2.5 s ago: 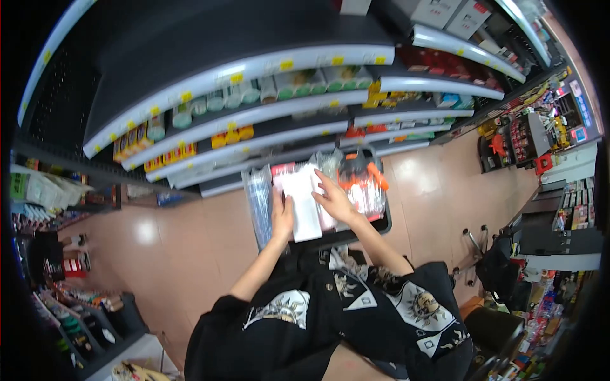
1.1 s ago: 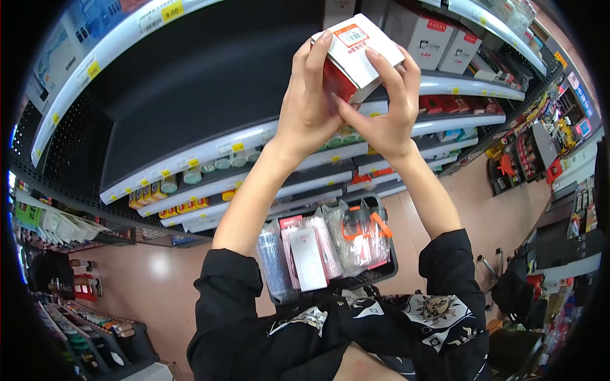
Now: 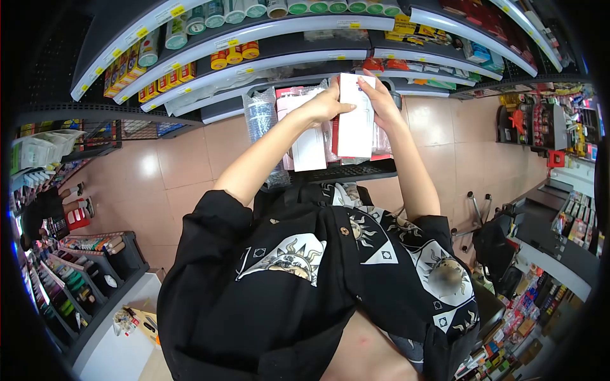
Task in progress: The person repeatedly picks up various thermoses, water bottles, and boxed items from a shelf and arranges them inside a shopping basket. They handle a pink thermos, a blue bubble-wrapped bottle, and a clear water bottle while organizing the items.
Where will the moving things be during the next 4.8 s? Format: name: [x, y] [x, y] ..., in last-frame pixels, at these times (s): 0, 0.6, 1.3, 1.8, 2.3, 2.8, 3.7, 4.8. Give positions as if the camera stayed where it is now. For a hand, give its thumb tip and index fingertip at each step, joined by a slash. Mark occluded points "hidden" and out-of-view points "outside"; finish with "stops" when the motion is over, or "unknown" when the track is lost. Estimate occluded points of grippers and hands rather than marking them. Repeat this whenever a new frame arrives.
white and red carton: [355, 116] [341, 123] stops
white and red carton: hidden hidden hidden hidden hidden hidden [287, 102] [261, 134]
left hand: [356, 109]/[342, 76] [347, 109]/[323, 77] [359, 99]/[347, 52] outside unknown
right hand: [361, 77]/[363, 71] [338, 88]/[352, 75] [383, 18]/outside unknown

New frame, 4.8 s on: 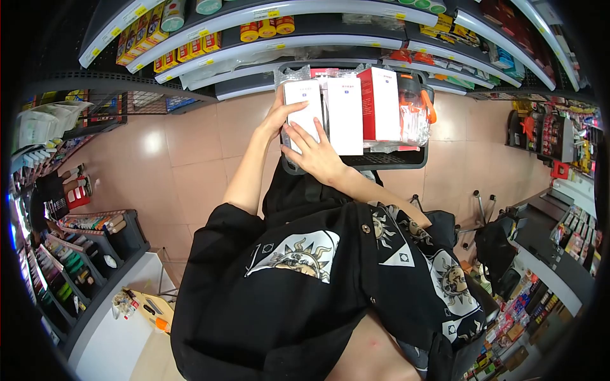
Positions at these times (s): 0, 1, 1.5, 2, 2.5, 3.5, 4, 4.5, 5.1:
left hand: [306, 105]/[294, 85] [281, 88]/[285, 78] [274, 90]/[283, 83] [266, 111]/[263, 106] [260, 144]/[261, 137] [249, 87]/[250, 109] [137, 326]/[135, 310] [114, 298]/[130, 315] unknown
right hand: [299, 157]/[286, 147] [291, 157]/[278, 143] [290, 161]/[283, 145] [300, 177]/[290, 166] [292, 191]/[286, 183] [273, 149]/[276, 150] [257, 140]/[260, 141] [256, 143]/[259, 144] [265, 152]/[264, 139]

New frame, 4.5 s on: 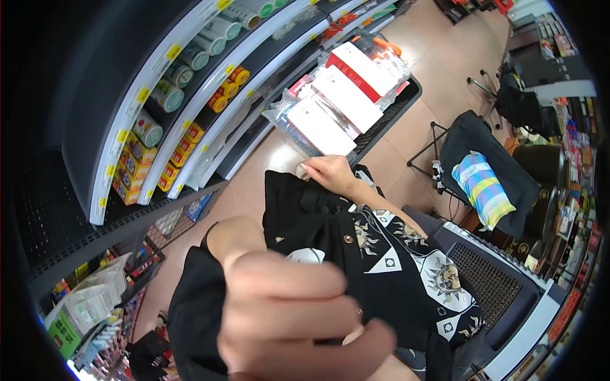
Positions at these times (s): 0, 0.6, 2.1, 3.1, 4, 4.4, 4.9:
white and red carton: [321, 128] [321, 128] [317, 127] [319, 130] [339, 85] [379, 32] outside
right hand: [305, 168]/[308, 168] [327, 159]/[319, 150] [324, 162]/[322, 128] [331, 165]/[320, 132] [372, 140]/[361, 86] [418, 56]/[377, 51] outside

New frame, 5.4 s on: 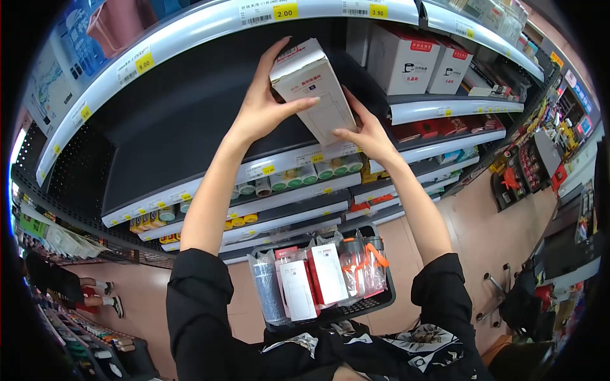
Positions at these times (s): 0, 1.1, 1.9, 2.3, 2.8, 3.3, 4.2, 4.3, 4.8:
white and red carton: [297, 290] [297, 290] [297, 290] [297, 290] [297, 290] [295, 287] [288, 289] [284, 288] [298, 273]
white and red carton: [315, 93] [320, 46] [319, 42] [308, 51] stops
left hand: [317, 105]/[291, 40] [322, 68]/[302, 49] [321, 64]/[308, 57] [307, 106]/[302, 80] [258, 264]/[258, 256] [285, 273]/[280, 258] [286, 283]/[278, 260] [283, 287]/[272, 259] [294, 289]/[275, 255]
right hand: [333, 133]/[344, 89] [312, 69]/[334, 54] [307, 64]/[338, 47] [306, 90]/[328, 63] [304, 279]/[309, 261] [288, 311]/[301, 288] [282, 313]/[300, 288] [280, 313]/[299, 290] [287, 306]/[326, 281]

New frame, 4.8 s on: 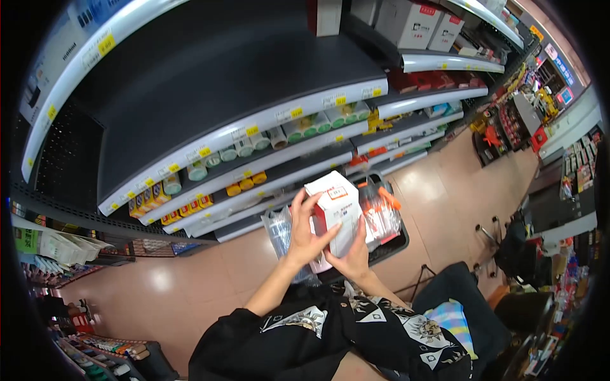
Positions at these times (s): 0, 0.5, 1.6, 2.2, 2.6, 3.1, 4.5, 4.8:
white and red carton: [336, 211] [402, 92] [348, 6] [348, 7] [363, 20] hidden hidden hidden
white and red carton: [349, 217] [349, 217] [349, 217] [349, 217] [349, 217] [349, 217] [342, 227] [336, 226]
left hand: [338, 227]/[316, 194] [399, 129]/[398, 79] [353, 16]/[329, 4] [350, 16]/[331, 7] [350, 25]/[321, 8] [325, 215]/[318, 201] [346, 238]/[317, 217] [336, 237]/[310, 213]
right hand: [326, 252]/[363, 217] [362, 152]/[407, 112] [326, 39]/[355, 19] [324, 43]/[350, 18] [357, 39]/[373, 23] [358, 232]/[372, 205] [346, 255]/[367, 220] [345, 251]/[362, 218]

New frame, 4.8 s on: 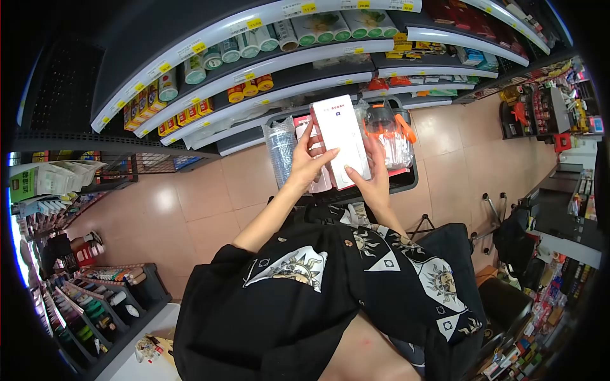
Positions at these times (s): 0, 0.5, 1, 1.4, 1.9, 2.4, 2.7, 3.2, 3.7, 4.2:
white and red carton: [340, 141] [355, 108] outside outside outside outside outside outside hidden hidden
left hand: [338, 152]/[312, 122] [351, 142]/[319, 83] outside outside outside outside outside [370, 98]/[363, 74] [367, 148]/[359, 127] [357, 178]/[353, 162]
right hand: [345, 170]/[371, 136] [341, 163]/[380, 114] outside outside outside outside outside [388, 116]/[409, 97] [380, 151]/[406, 134] [376, 157]/[401, 139]

